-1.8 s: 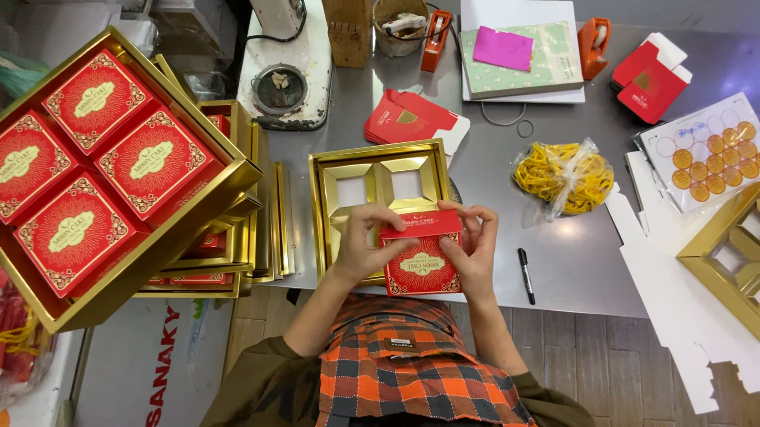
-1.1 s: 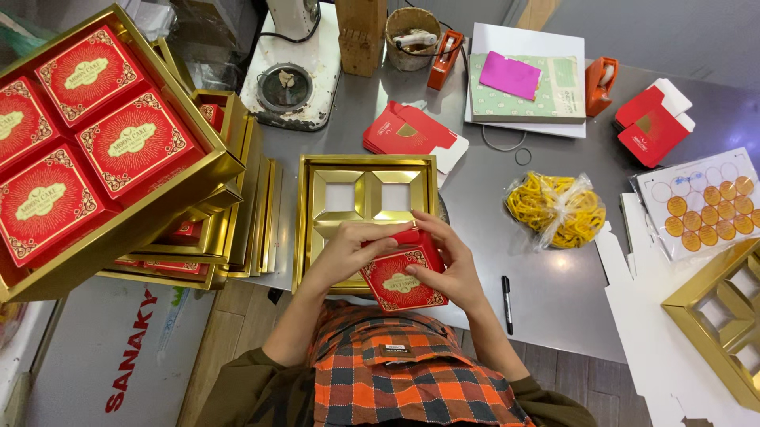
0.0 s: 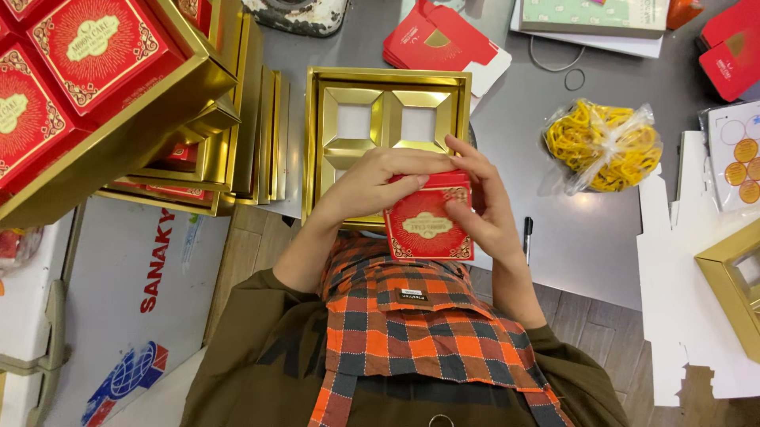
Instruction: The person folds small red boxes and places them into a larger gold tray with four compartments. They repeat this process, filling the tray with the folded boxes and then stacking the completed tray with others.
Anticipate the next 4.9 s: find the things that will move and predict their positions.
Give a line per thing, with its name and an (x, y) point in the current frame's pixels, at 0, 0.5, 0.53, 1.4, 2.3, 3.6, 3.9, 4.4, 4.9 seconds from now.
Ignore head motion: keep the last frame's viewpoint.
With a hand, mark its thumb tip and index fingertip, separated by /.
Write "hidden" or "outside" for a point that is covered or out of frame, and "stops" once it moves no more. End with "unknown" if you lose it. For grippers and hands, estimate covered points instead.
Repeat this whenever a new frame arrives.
small red mooncake box: (429, 217) (427, 217) (428, 216) (401, 241) (420, 213) (422, 156) (416, 157) (426, 146) (354, 106)
left hand: (423, 179)/(448, 165) (428, 173)/(448, 154) (425, 171)/(443, 153) (428, 210)/(452, 182) (447, 254)/(438, 171) (411, 217)/(393, 148) (356, 142)/(391, 148) (421, 194)/(401, 147) (339, 169)/(295, 125)
right hand: (449, 202)/(457, 159) (444, 198)/(446, 164) (449, 196)/(451, 163) (442, 206)/(440, 183) (470, 202)/(454, 153) (487, 189)/(464, 128) (411, 202)/(458, 117) (417, 172)/(476, 87) (356, 137)/(323, 79)

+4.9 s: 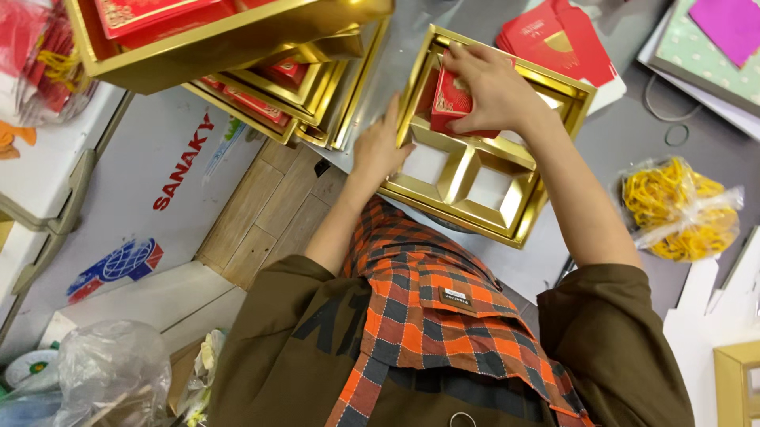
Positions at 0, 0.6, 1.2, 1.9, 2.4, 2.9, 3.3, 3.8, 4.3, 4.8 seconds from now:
small red mooncake box: (564, 47) (564, 47) (564, 47) (564, 47) (564, 47) (560, 52) (568, 53) (686, 43) (555, 156) (596, 142)
left hand: (414, 150)/(392, 90) (413, 147)/(404, 79) (460, 136)/(495, 108) (465, 159)/(492, 113) (467, 160)/(482, 128) (483, 164)/(485, 126) (477, 162)/(478, 128) (540, 156)/(567, 51) (540, 215)/(562, 100) (547, 151)/(541, 65)
right hand: (454, 126)/(449, 55) (428, 108)/(441, 54) (484, 125)/(504, 114) (483, 127)/(505, 115) (550, 142)/(562, 129) (541, 88)/(609, 49) (559, 84)/(607, 50) (730, 69)/(740, 40) (562, 211)/(551, 135) (564, 177)/(567, 160)

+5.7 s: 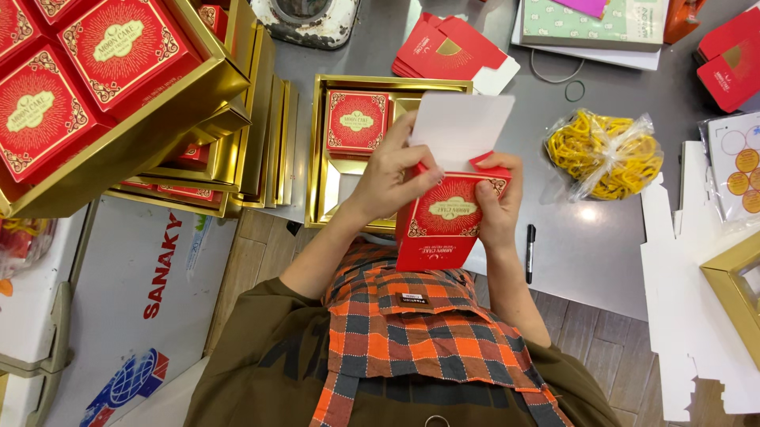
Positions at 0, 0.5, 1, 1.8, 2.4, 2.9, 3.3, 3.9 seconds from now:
small red mooncake box: (451, 202) (445, 195) (438, 210) (449, 203) (450, 165) (451, 198) (439, 195) (442, 205)
left hand: (442, 175)/(438, 164) (443, 178)/(456, 157) (436, 177)/(454, 154) (433, 182)/(434, 158) (447, 240)/(446, 230) (423, 201)/(419, 167) (428, 190)/(429, 161) (434, 189)/(453, 166)
right hand: (482, 181)/(487, 165) (454, 185)/(503, 146) (442, 193)/(477, 148) (484, 173)/(492, 157) (531, 156)/(476, 124) (476, 194)/(482, 162) (460, 194)/(500, 146) (461, 202)/(491, 153)

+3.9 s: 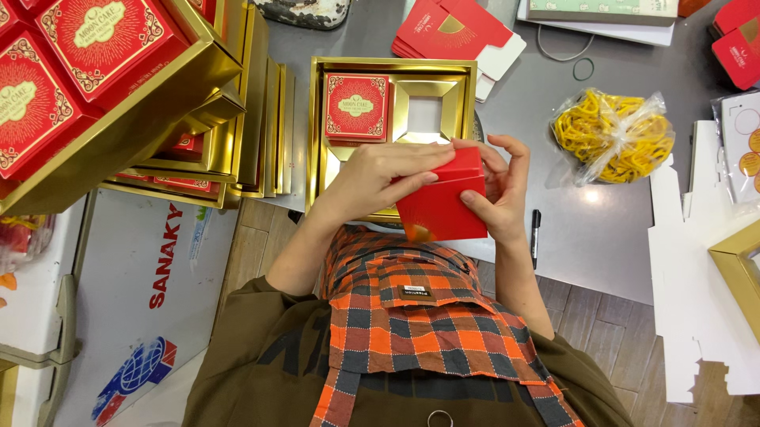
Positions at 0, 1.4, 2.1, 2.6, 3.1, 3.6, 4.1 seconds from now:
small red mooncake box: (442, 195) (411, 175) (414, 132) (394, 89) (408, 99) stops
gold four-compartment tray: (391, 140) (391, 140) (391, 140) (384, 125) (389, 127) (389, 118) (392, 119)
left hand: (433, 179)/(452, 153) (390, 221)/(390, 131) (408, 154)/(393, 154) (401, 166)/(383, 166) (396, 175)/(377, 166) (401, 155)/(413, 155) (417, 150)/(417, 149)
right hand: (461, 191)/(492, 138) (446, 213)/(440, 128) (436, 175)/(421, 93) (411, 124)/(395, 62) (414, 129)/(400, 74) (410, 128)/(403, 70) (409, 128)/(409, 71)

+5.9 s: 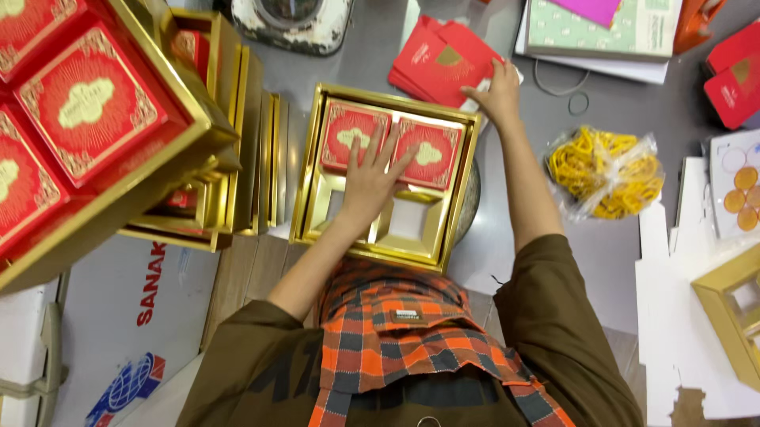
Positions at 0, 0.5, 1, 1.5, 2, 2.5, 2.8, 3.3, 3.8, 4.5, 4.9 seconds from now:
small red mooncake box: (455, 63) (462, 54) (439, 162) (444, 254) (451, 202) (437, 246) (451, 289) (444, 320) (440, 305) (452, 319) (478, 249)
left hand: (405, 188)/(418, 144) (408, 190)/(417, 146) (419, 211)/(393, 120) (434, 254)/(436, 172) (374, 186)/(423, 147) (449, 220)/(414, 152) (450, 253)/(431, 162) (433, 237)/(425, 202) (440, 210)/(452, 193) (453, 251)/(469, 190) (446, 269)/(471, 250)
right hand: (459, 88)/(493, 55) (472, 73)/(499, 38) (502, 132)/(501, 103) (467, 255)/(451, 191) (479, 184)/(479, 157) (448, 230)/(507, 160) (477, 241)/(523, 178) (481, 232)/(521, 195) (464, 238)/(502, 191) (484, 237)/(496, 214) (523, 217)/(516, 164)

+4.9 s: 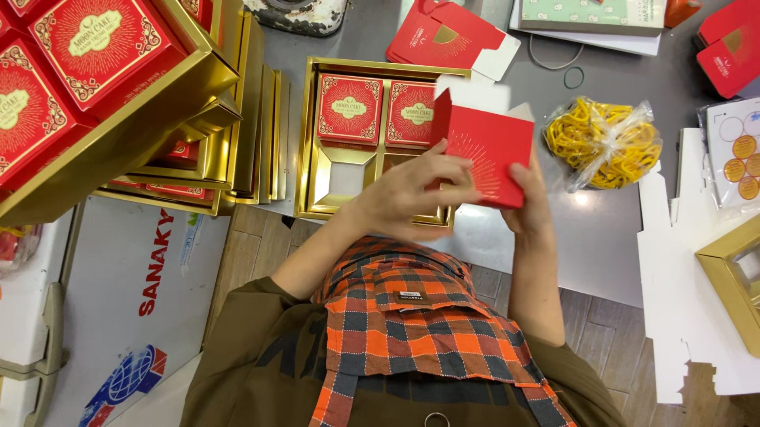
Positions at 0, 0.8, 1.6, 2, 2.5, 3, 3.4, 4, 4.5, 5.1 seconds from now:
small red mooncake box: (481, 146) (462, 175) (446, 188) (446, 187) (405, 167) (389, 155) (373, 161) (362, 135) (384, 165) (378, 163)
gold four-compartment tray: (382, 141) (382, 141) (382, 141) (382, 141) (380, 134) (411, 131) (402, 131) (402, 131) (398, 129) (409, 120)
left hand: (449, 216)/(473, 187) (435, 160)/(418, 137) (444, 168)/(463, 151) (442, 200)/(463, 147) (365, 170)/(333, 129) (332, 161)/(327, 128) (314, 190)/(351, 137) (379, 184)/(341, 117) (339, 152)/(344, 137) (352, 171)/(331, 123)
right hand: (522, 166)/(514, 121) (476, 179)/(521, 129) (464, 192)/(504, 131) (469, 192)/(510, 132) (429, 175)/(445, 108) (427, 140)/(439, 145) (407, 189)/(404, 195) (391, 198)/(362, 133) (394, 209)/(362, 136) (381, 199)/(362, 133)

